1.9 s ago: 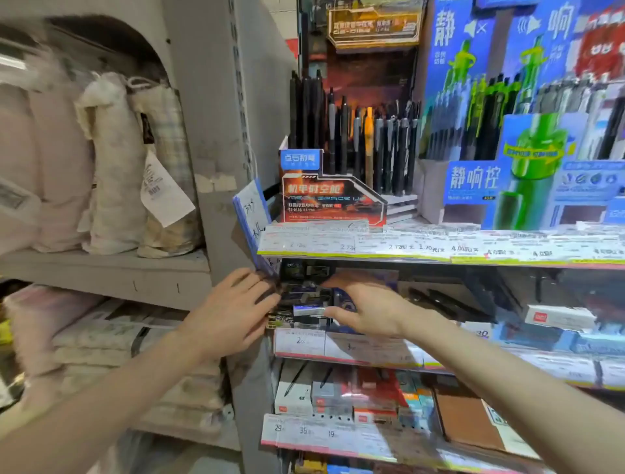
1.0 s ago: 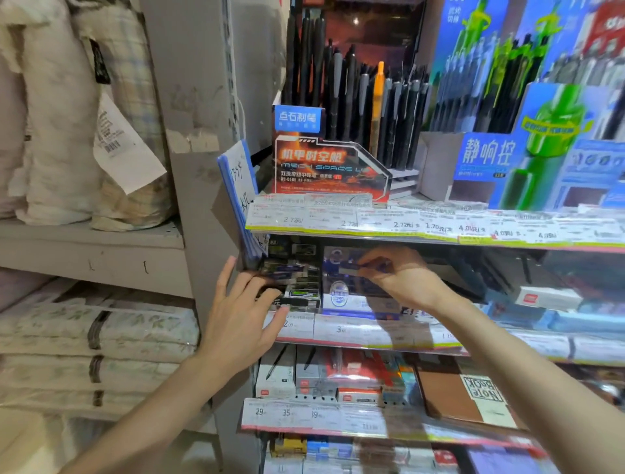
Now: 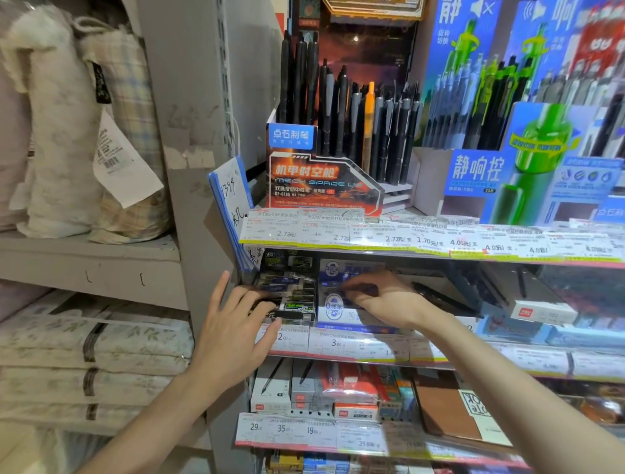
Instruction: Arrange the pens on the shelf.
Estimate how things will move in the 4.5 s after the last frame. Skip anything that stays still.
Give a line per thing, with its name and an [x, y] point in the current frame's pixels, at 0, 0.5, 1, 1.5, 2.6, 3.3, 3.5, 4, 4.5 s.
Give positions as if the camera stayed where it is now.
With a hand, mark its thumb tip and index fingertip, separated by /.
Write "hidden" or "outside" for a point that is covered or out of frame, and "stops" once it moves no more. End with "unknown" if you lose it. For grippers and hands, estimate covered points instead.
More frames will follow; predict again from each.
small blue and white eraser: [283, 281] [283, 281] [276, 287] [281, 290] [342, 288] hidden hidden hidden hidden
small blue and white eraser: hidden hidden hidden hidden [295, 278] [295, 278] [291, 278] [292, 276] [354, 298]
left hand: [276, 319]/[271, 311] [275, 323]/[272, 306] [269, 327]/[271, 307] [268, 328]/[270, 307] [290, 326]/[292, 302] [288, 324]/[291, 296] [288, 323]/[291, 293] [287, 323]/[290, 293] [301, 312]/[295, 296]
right hand: [350, 292]/[339, 289] [338, 281]/[331, 276] [282, 296]/[282, 290] [297, 288]/[286, 281] [350, 293]/[345, 292] [325, 273]/[322, 274] [294, 280]/[295, 283] [305, 274]/[301, 271] [364, 296]/[360, 294]

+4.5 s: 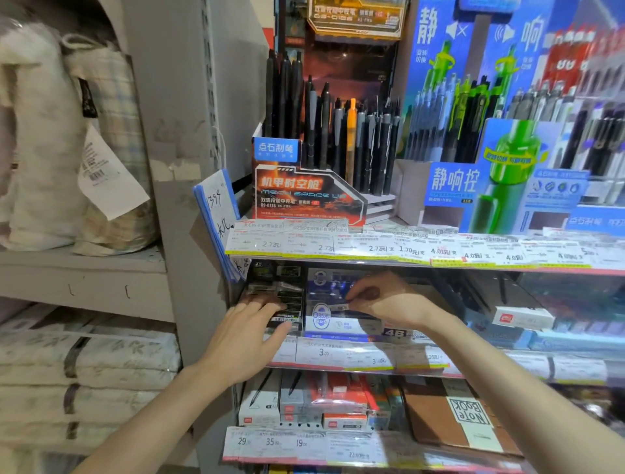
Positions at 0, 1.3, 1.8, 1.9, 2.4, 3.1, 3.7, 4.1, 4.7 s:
black retractable pen: [402, 306] [402, 306] [402, 306] [402, 306] [402, 306] [402, 306] [402, 306] [349, 283] [341, 293]
left hand: [288, 322]/[283, 306] [308, 302]/[313, 298] [303, 301]/[308, 295] [304, 305]/[307, 296] [347, 332]/[349, 314] [375, 381]/[380, 356] [331, 311]/[337, 298] stops
right hand: [351, 305]/[347, 303] [339, 307]/[335, 304] [342, 300]/[346, 297] [348, 305]/[357, 300] [431, 366]/[450, 346] [496, 462]/[508, 440] [412, 314]/[429, 306] [406, 308]/[402, 301] [406, 322]/[401, 309]

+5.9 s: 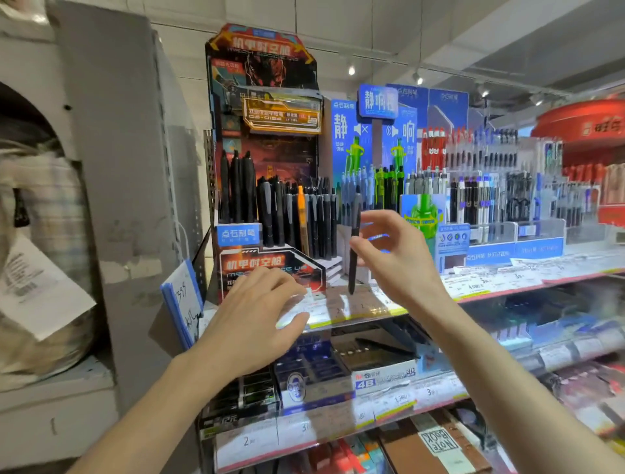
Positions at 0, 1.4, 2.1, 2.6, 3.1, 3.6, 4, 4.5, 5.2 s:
black retractable pen: [354, 244] [327, 214] [325, 218] [325, 220] [333, 220] stops
black retractable pen: [384, 348] [384, 348] [384, 348] [384, 348] [384, 348] [384, 348] [384, 348] [384, 348] [370, 339]
left hand: [307, 314]/[306, 296] [321, 308]/[319, 288] [320, 307]/[320, 287] [321, 307]/[321, 287] [319, 309]/[317, 288] [356, 369]/[352, 349] [345, 429]/[344, 402] [324, 380]/[324, 360] [324, 377]/[322, 360]
right hand: [353, 237]/[357, 218] [326, 212]/[331, 198] [321, 224]/[326, 212] [317, 218]/[316, 184] [315, 221]/[323, 186] [416, 352]/[420, 331] [451, 430]/[459, 409] [391, 356]/[399, 346] [384, 345]/[376, 338]

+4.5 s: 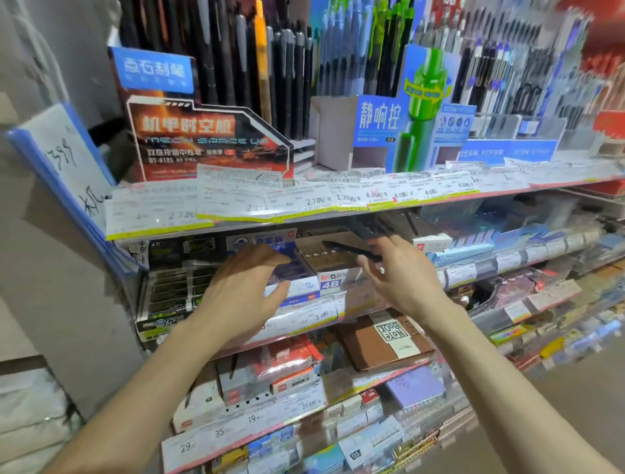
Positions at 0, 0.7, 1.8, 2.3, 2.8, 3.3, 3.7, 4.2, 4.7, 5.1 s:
black retractable pen: [350, 249] [338, 241] [361, 202] [338, 120] [309, 74] [304, 91] [304, 94] [305, 96] [306, 82] [305, 89]
left hand: [286, 280]/[287, 260] [286, 278]/[285, 261] [270, 204]/[268, 186] [282, 197]/[278, 164] [280, 189]/[268, 130] [281, 188]/[268, 135] [279, 188]/[266, 133] [280, 186]/[267, 131] [281, 193]/[271, 150] [283, 205]/[286, 177]
right hand: [361, 257]/[370, 247] [353, 247]/[344, 240] [362, 195]/[365, 174] [344, 95]/[351, 74] [309, 53]/[317, 38] [293, 76]/[297, 64] [289, 84]/[296, 70] [289, 93]/[296, 82] [295, 99]/[299, 94] [345, 165]/[345, 152]

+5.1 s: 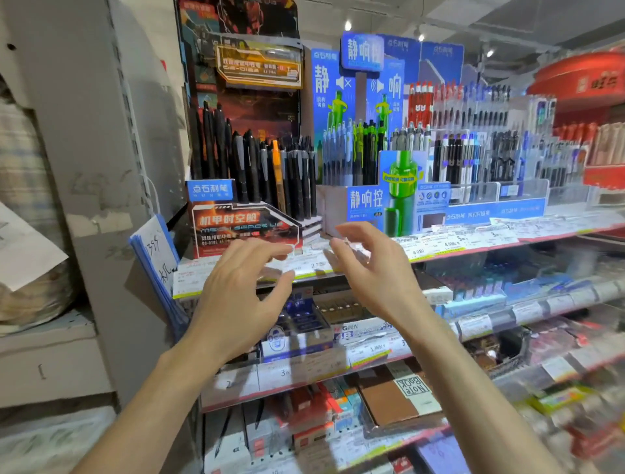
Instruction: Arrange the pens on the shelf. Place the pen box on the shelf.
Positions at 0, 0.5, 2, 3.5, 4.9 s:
white pen box: [433, 289] [433, 289] [433, 289] [366, 448] [224, 458]
left hand: [289, 272]/[292, 252] [313, 416]/[311, 391] [412, 304]/[404, 303] outside/[344, 444] outside/[203, 471]
right hand: [335, 240]/[337, 230] [380, 413]/[387, 390] [463, 304]/[455, 304] outside/[383, 448] outside/[250, 455]

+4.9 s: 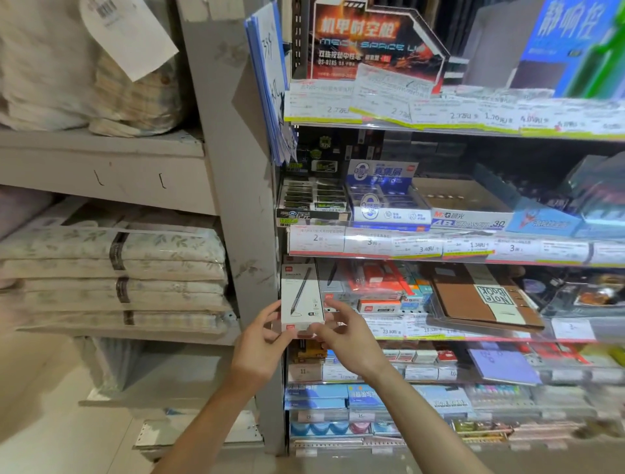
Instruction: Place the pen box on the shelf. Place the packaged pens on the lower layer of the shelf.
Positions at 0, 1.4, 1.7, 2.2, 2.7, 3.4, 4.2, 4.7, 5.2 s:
white pen box: [302, 295] [300, 273] [300, 276] [300, 276] [300, 276] [300, 276] [300, 276] [300, 276] hidden
red plastic-wrapped pen packs: [374, 281] [374, 281] [374, 281] [377, 289] [365, 297] [359, 326] [534, 386] outside outside
left hand: [297, 327]/[283, 299] [313, 295]/[315, 277] [310, 304]/[313, 296] [354, 292]/[352, 296] [346, 303]/[339, 299] [341, 318]/[334, 307] [522, 375]/[502, 357] outside outside
right hand: [312, 324]/[323, 300] [357, 305]/[355, 281] [360, 315]/[351, 278] [424, 331]/[416, 326] [417, 306]/[403, 316] [381, 336]/[383, 346] [582, 407]/[570, 405] outside outside

